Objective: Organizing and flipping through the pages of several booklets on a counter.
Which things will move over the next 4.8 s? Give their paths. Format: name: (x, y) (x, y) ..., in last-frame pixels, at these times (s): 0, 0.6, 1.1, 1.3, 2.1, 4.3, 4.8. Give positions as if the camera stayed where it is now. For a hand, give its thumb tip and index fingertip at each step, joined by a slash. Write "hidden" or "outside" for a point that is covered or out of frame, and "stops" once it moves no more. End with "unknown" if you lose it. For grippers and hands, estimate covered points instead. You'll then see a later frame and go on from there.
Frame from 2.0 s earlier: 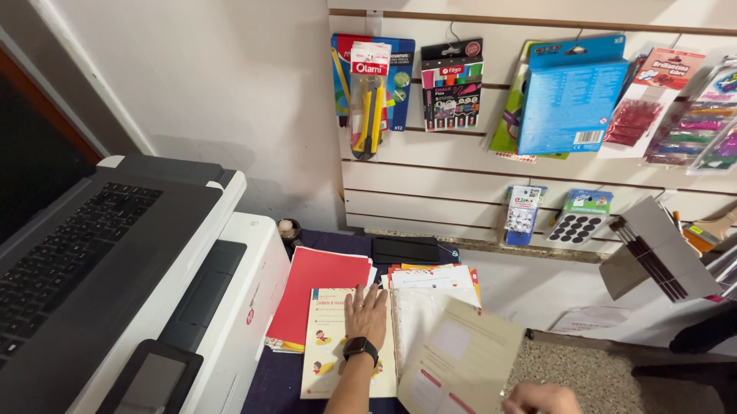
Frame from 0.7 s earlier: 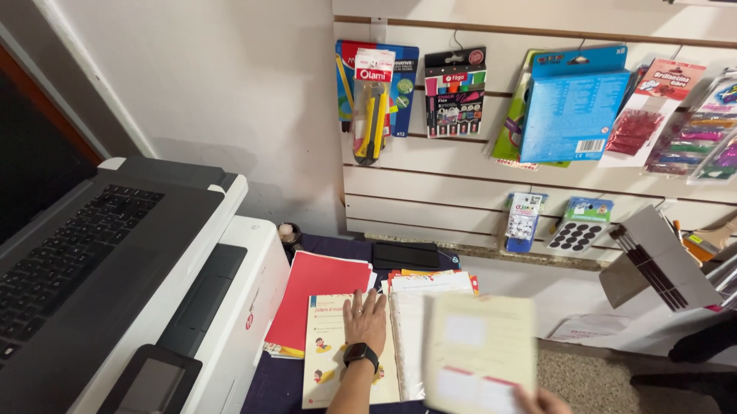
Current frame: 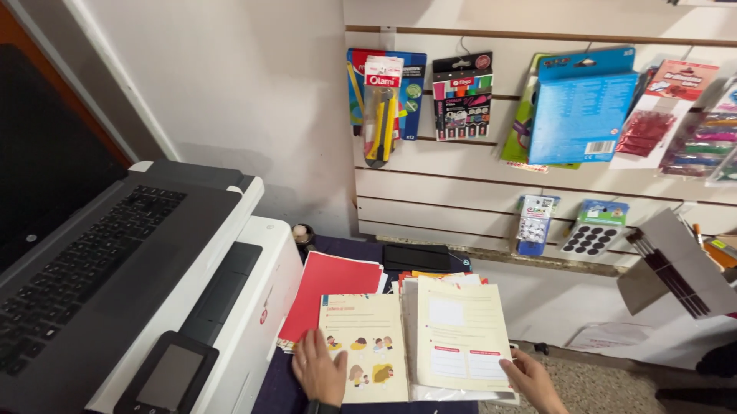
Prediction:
cream page with red-headed boxes: (463, 337) (449, 343) (442, 346) (446, 330) (446, 330) (446, 330) hidden
yellow-bordered page: hidden hidden hidden (365, 348) (417, 350) (499, 348) (460, 339)
left hand: (345, 350)/(317, 327) (330, 361)/(318, 343) (329, 362)/(315, 347) (331, 359)/(325, 351) (401, 309)/(402, 291) (393, 315)/(394, 294) (395, 313)/(395, 293)
right hand: (502, 362)/(497, 357) (470, 369)/(477, 332) (444, 383)/(437, 354) (443, 383)/(438, 353) (454, 325)/(455, 338) (544, 411)/(546, 400) (513, 371)/(514, 367)

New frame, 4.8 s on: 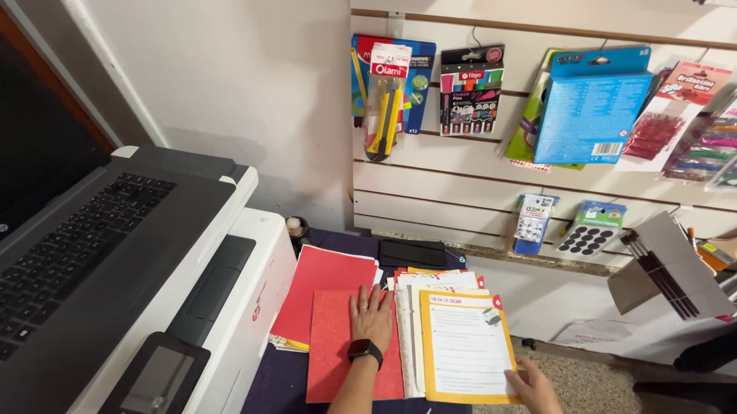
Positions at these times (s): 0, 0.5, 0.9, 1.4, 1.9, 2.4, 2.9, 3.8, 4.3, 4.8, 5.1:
red-bordered page with red back: (355, 345) (355, 345) (355, 345) (355, 345) (366, 345) (411, 332) (428, 348) (400, 356) (440, 362) (489, 343) (473, 334)
left hand: (390, 310)/(391, 290) (344, 335)/(313, 312) (330, 353)/(310, 330) (336, 354)/(317, 332) (326, 348)/(318, 342) (424, 359)/(423, 363) (390, 310)/(389, 292) stops
right hand: (507, 369)/(507, 364) (497, 360)/(510, 356) (488, 364)/(508, 355) (491, 363)/(507, 351) (490, 357)/(514, 347) (428, 332)/(428, 342) (454, 342)/(457, 356) (393, 397)/(392, 403) (437, 407)/(435, 410) (511, 382)/(512, 397) (508, 364)/(506, 366)

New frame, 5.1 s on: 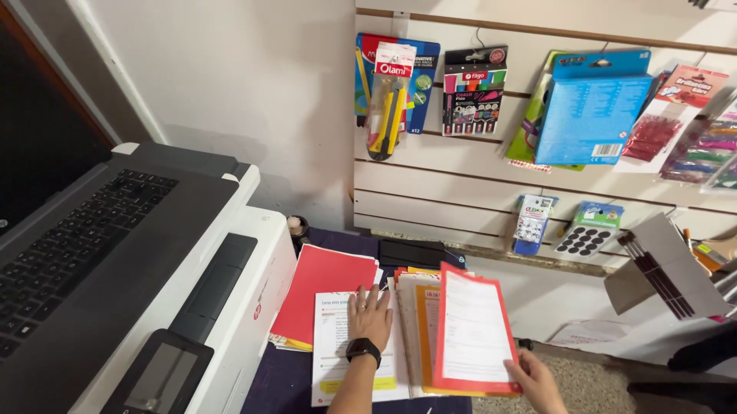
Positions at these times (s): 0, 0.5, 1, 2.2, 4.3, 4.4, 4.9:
cream page with two white boxes: hidden hidden hidden (432, 348) (515, 337) (515, 291) (481, 330)
left hand: (391, 309)/(389, 291) (362, 314)/(352, 294) (345, 355)/(324, 330) (382, 310)/(382, 298) (390, 312)/(390, 292) stops
right hand: (507, 363)/(504, 366) (496, 364)/(510, 350) (497, 351)/(498, 333) (438, 330)/(436, 336) (524, 360)/(511, 357) (522, 348)/(518, 347) (510, 352)/(503, 344)

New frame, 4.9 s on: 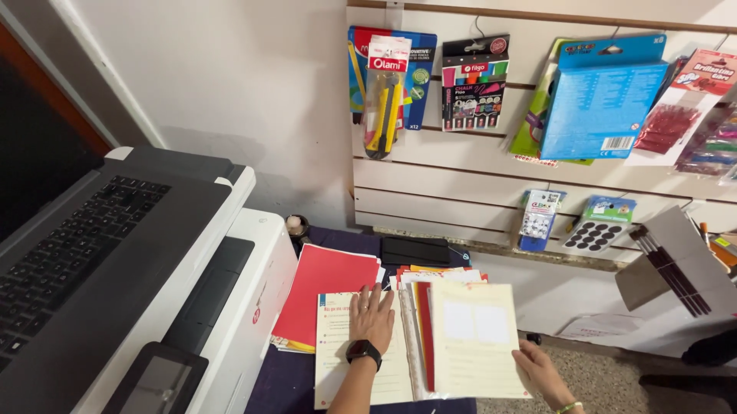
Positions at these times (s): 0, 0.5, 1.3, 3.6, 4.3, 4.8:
white page with market stall drawing: hidden hidden (444, 386) outside (465, 358) (461, 364)
left hand: (394, 310)/(393, 291) (360, 323)/(335, 293) (410, 357)/(420, 346) (393, 314)/(389, 293) (395, 315)/(390, 294) (363, 323)/(339, 294)
right hand: (515, 351)/(507, 343) (504, 343)/(514, 329) (467, 332)/(459, 323) (535, 392)/(532, 393) (509, 347)/(513, 332) (505, 355)/(520, 337)

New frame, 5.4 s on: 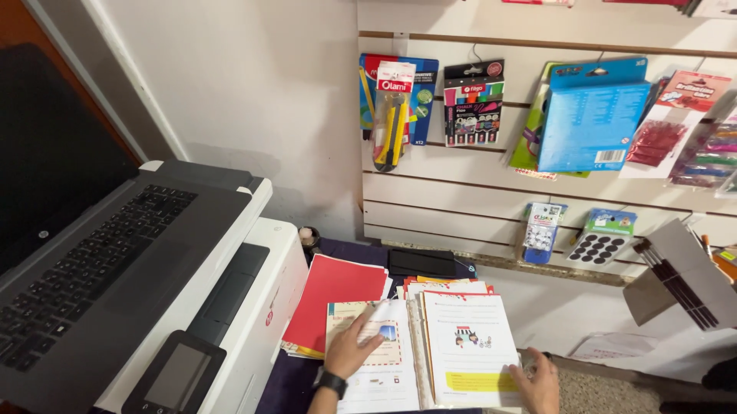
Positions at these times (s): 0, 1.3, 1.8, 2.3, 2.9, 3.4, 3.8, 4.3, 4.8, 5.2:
cream text page with postcard on back: (382, 348) (414, 319) (411, 332) (414, 325) (421, 311) (466, 283) (468, 322) (461, 319) (476, 324) (476, 324)
left hand: (381, 332)/(373, 298) (403, 323)/(399, 301) (403, 323)/(399, 301) (403, 322)/(398, 300) (404, 322)/(399, 300) (405, 320)/(400, 298) (404, 321)/(399, 299) (403, 321)/(400, 303) (375, 326)/(356, 297) (372, 329)/(349, 299)
right hand: (511, 361)/(528, 345) (479, 356)/(481, 379) (462, 386)/(465, 399) unknown

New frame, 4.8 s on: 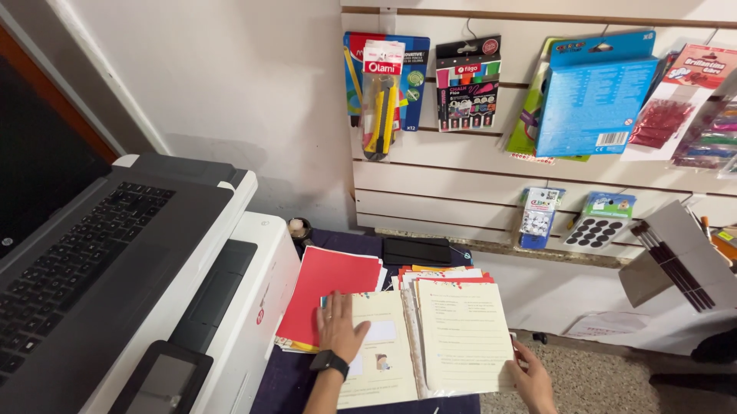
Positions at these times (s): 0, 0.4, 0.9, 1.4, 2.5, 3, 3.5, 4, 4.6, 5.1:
white page with blue and yellow boxes: hidden hidden (386, 344) (443, 337) (448, 357) (436, 358) (477, 363) (498, 322) (470, 341) (475, 342)
left hand: (369, 320)/(349, 291) (366, 323)/(342, 294) (350, 307)/(368, 304) (432, 351)/(436, 345) (399, 314)/(395, 292) (400, 314)/(395, 292) (397, 315)/(393, 293) (399, 316)/(395, 294) (398, 315)/(394, 293) (438, 348)/(429, 334)
right hand: (510, 358)/(515, 340) (507, 355)/(512, 335) (484, 347)/(486, 332) (460, 311)/(461, 316) (474, 367)/(477, 378) (436, 404)/(430, 411) (512, 394)/(516, 403) (529, 360)/(531, 343) (511, 357)/(522, 337) (515, 355)/(521, 337)

